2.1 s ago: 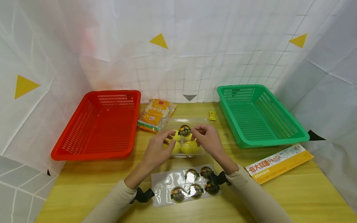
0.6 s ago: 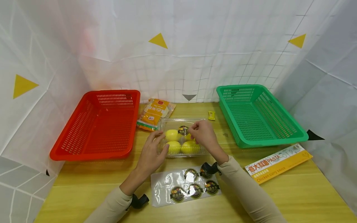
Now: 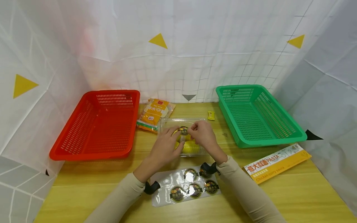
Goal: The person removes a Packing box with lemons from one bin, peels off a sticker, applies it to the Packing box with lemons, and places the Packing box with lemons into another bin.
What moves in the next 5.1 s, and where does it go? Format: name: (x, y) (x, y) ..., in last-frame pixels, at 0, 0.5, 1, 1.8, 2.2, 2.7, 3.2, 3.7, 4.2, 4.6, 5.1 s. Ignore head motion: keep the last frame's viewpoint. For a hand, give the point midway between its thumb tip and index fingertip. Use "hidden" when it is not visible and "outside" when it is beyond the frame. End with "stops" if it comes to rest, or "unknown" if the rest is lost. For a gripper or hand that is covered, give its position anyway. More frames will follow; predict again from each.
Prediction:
clear plastic box of lemons: (183, 138) (183, 138) (183, 138) (183, 138) (183, 138) (183, 138) (183, 138) (183, 139) (180, 138) (178, 139) (170, 134)
round black and gold sticker: (184, 130) (184, 130) (184, 131) (183, 131) (183, 131) (183, 131) (183, 131) (184, 130) (182, 129) (179, 129) (171, 123)
left hand: (186, 138) (186, 139) (186, 139) (183, 139) (184, 138) (178, 137) (164, 134) (165, 137) (164, 136) (162, 137) (152, 132)
right hand: (193, 132) (190, 127) (187, 131) (194, 134) (194, 133) (194, 131) (204, 124) (210, 126) (208, 130) (207, 132) (226, 134)

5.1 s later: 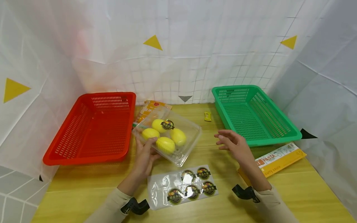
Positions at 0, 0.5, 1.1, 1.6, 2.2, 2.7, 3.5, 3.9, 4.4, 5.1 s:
clear plastic box of lemons: (167, 135) (165, 131) (167, 131) (173, 130) (192, 124) (210, 115) (227, 108) (229, 105) (237, 105) (245, 109)
round black and gold sticker: (168, 125) (165, 121) (168, 120) (174, 118) (192, 111) (209, 103) (226, 96) (229, 93) (235, 94) (246, 97)
left hand: (149, 134) (147, 129) (149, 128) (153, 127) (172, 116) (188, 108) (209, 101) (211, 97) (221, 99) (236, 99)
right hand: (222, 134) (271, 129) (297, 137) (297, 138) (296, 139) (288, 138) stops

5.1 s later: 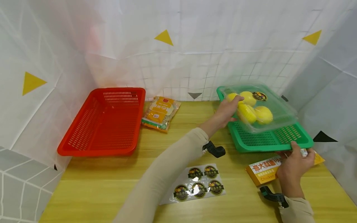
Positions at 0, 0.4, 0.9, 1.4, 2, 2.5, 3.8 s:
clear plastic box of lemons: (258, 108) (261, 109) (259, 110) (259, 113) (256, 119) (257, 121) (259, 122)
round black and gold sticker: (259, 96) (263, 98) (261, 101) (262, 105) (261, 113) (261, 115) (263, 116)
left hand: (248, 98) (250, 100) (248, 104) (246, 105) (242, 105) (242, 108) (245, 110)

